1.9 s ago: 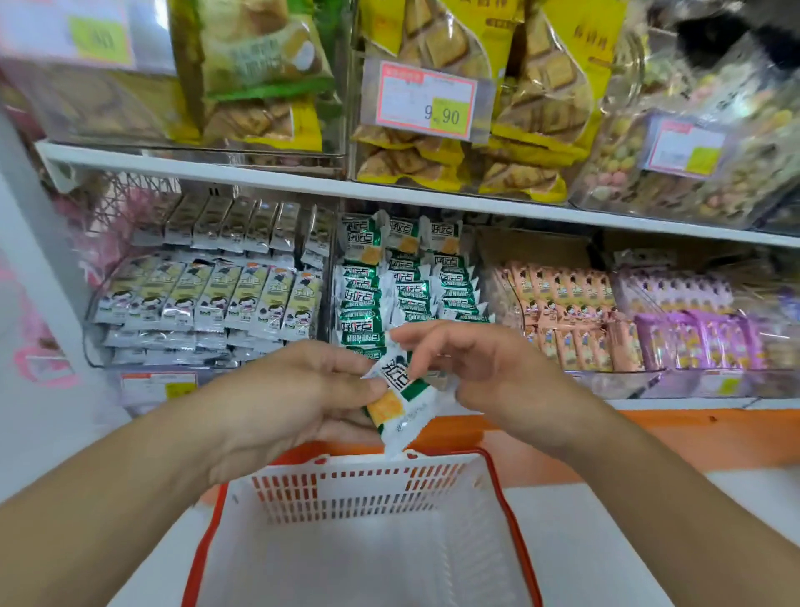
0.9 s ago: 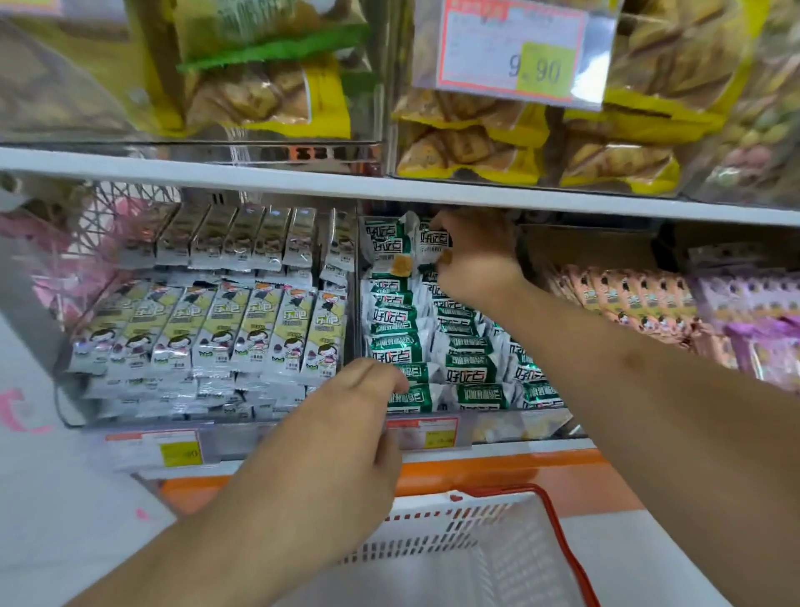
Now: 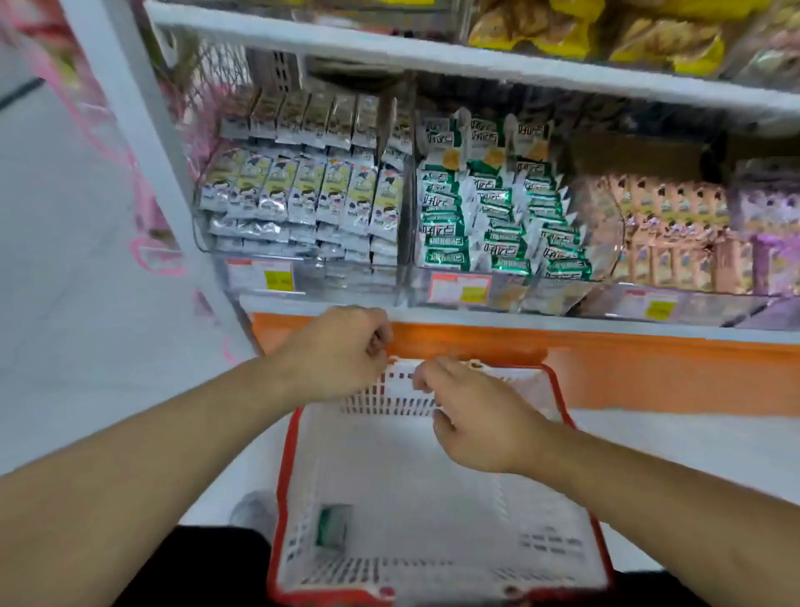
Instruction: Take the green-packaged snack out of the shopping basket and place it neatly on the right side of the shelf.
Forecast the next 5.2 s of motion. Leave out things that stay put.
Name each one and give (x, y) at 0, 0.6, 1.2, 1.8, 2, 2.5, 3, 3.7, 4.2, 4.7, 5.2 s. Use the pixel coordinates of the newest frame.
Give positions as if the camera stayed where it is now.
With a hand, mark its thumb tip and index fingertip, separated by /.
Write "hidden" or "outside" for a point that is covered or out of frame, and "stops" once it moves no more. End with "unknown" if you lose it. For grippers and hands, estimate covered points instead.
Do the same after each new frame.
green and white snack packet: (332, 526) (324, 518) (411, 425) (580, 230) (574, 174) hidden hidden (503, 130) stops
left hand: (377, 352)/(389, 343) (327, 445)/(300, 397) (309, 421)/(306, 417) (544, 247)/(529, 219) (550, 185)/(537, 157) (536, 157)/(515, 135) (542, 152)/(526, 133) (525, 181)/(538, 155) (522, 274)/(511, 220) (512, 242)/(504, 201) (496, 189)/(497, 152)
right hand: (442, 410)/(420, 387) (316, 542)/(333, 510) (409, 431)/(393, 391) (542, 239)/(554, 214) (569, 198)/(588, 146) (551, 224)/(582, 166) (548, 226)/(581, 170) (579, 227)/(582, 175) (514, 285)/(520, 221) (518, 237)/(528, 199) (542, 196)/(540, 142)

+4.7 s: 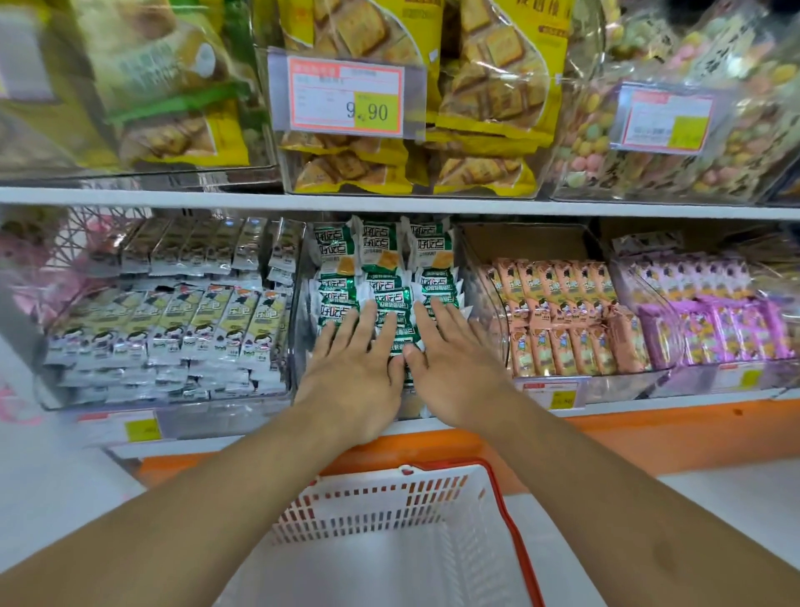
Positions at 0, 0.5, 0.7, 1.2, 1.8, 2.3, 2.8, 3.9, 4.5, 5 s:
left hand: (401, 349)/(393, 306) (383, 295)/(383, 258) (396, 289)/(390, 255) (346, 264)/(346, 221) (345, 242)/(344, 217) (353, 245)/(347, 203) (395, 264)/(391, 223) (402, 342)/(371, 292) (284, 360)/(308, 296) (185, 377)/(165, 299)
right hand: (409, 340)/(419, 299) (431, 295)/(423, 245) (426, 286)/(423, 234) (392, 263)/(398, 223) (395, 256)/(396, 227) (388, 252)/(386, 215) (431, 260)/(416, 211) (406, 327)/(424, 286) (333, 326)/(336, 277) (192, 386)/(208, 304)

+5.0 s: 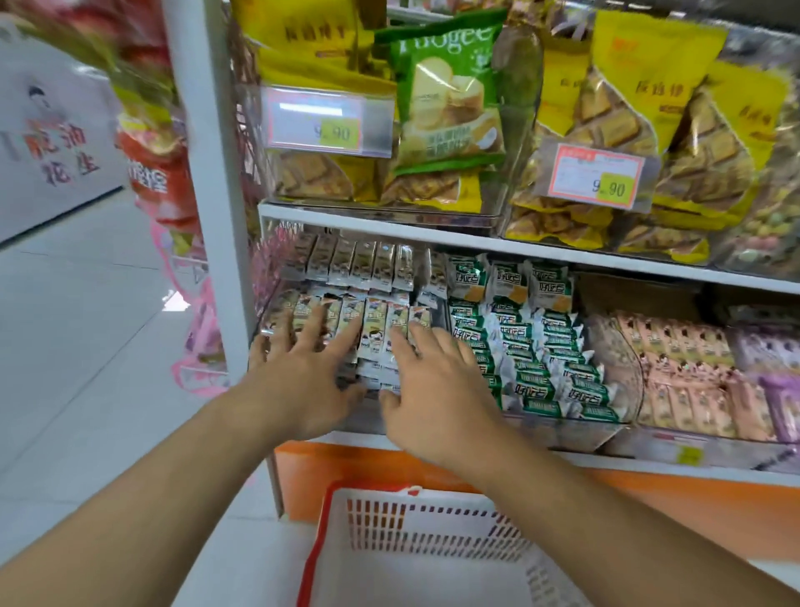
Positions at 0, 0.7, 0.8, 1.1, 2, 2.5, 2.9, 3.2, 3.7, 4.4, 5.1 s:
left hand: (370, 376)/(359, 307) (372, 294)/(372, 254) (372, 287)/(369, 253) (360, 298)/(357, 259) (363, 297)/(361, 261) (373, 292)/(379, 257) (410, 297)/(423, 263) (411, 298)/(429, 261) (410, 295)/(430, 267) (406, 294)/(428, 264) (406, 297)/(427, 258)
right hand: (381, 384)/(394, 317) (415, 285)/(435, 265) (396, 287)/(417, 256) (401, 298)/(406, 257) (425, 300)/(421, 257) (421, 305)/(427, 254) (444, 289)/(426, 257) (421, 267)/(416, 273) (426, 267)/(419, 268) (417, 242)/(420, 260) (422, 253)/(422, 265)

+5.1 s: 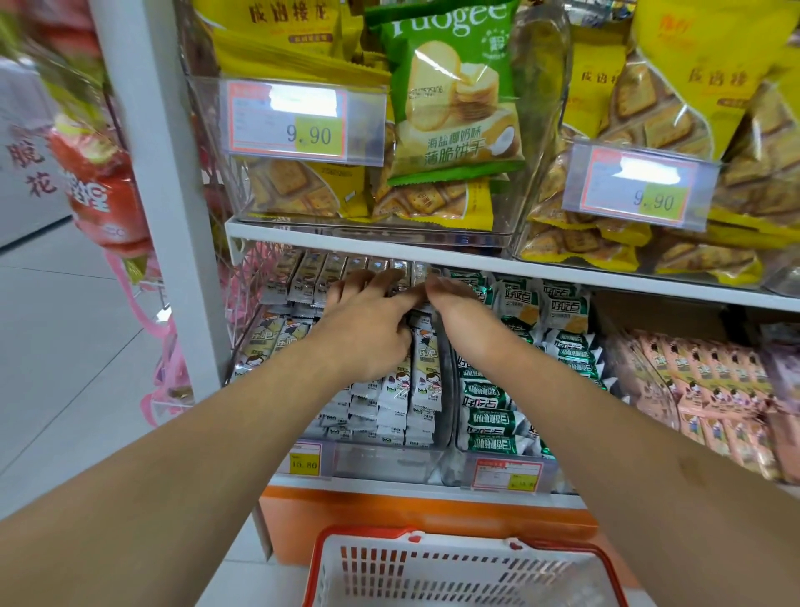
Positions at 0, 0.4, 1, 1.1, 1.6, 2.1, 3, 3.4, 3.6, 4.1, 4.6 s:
left hand: (405, 323)/(428, 278) (354, 292)/(341, 269) (337, 300)/(328, 256) (336, 300)/(328, 256) (347, 298)/(341, 260) (347, 304)/(342, 270) (343, 351)/(350, 308) (340, 370)/(347, 324) stops
right hand: (421, 272)/(422, 283) (420, 290)/(425, 268) (411, 292)/(424, 266) (415, 292)/(427, 265) (418, 293)/(421, 271) (412, 297)/(420, 268) (420, 349)/(420, 338) (413, 359)/(411, 342) (409, 362)/(411, 335) (409, 304)/(433, 286) (412, 309)/(433, 278)

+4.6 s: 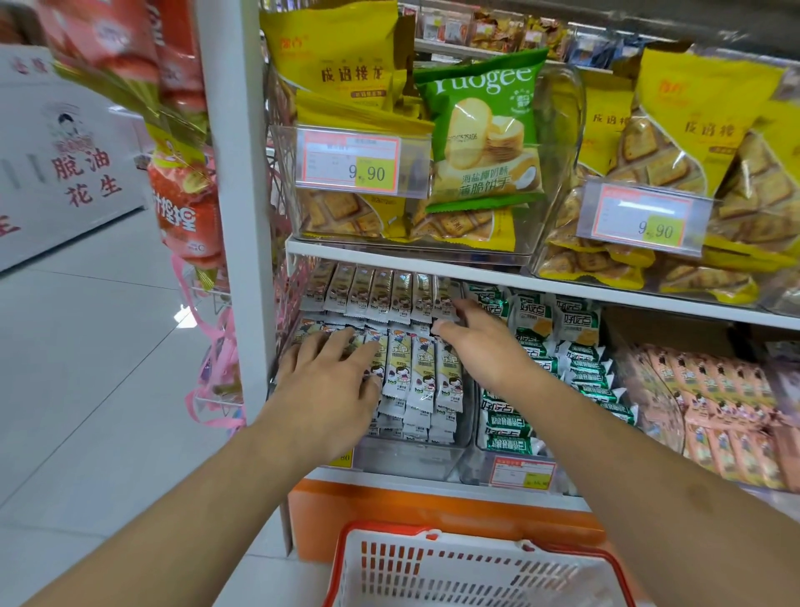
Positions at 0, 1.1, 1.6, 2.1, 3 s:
left hand: (374, 368)/(377, 330) (377, 371)/(377, 332) (378, 371)/(378, 331) (377, 370)/(378, 329) (365, 372)/(357, 330)
right hand: (436, 319)/(455, 291) (429, 320)/(439, 288) (422, 323)/(439, 284) (432, 325)/(451, 278) (400, 381)/(397, 344)

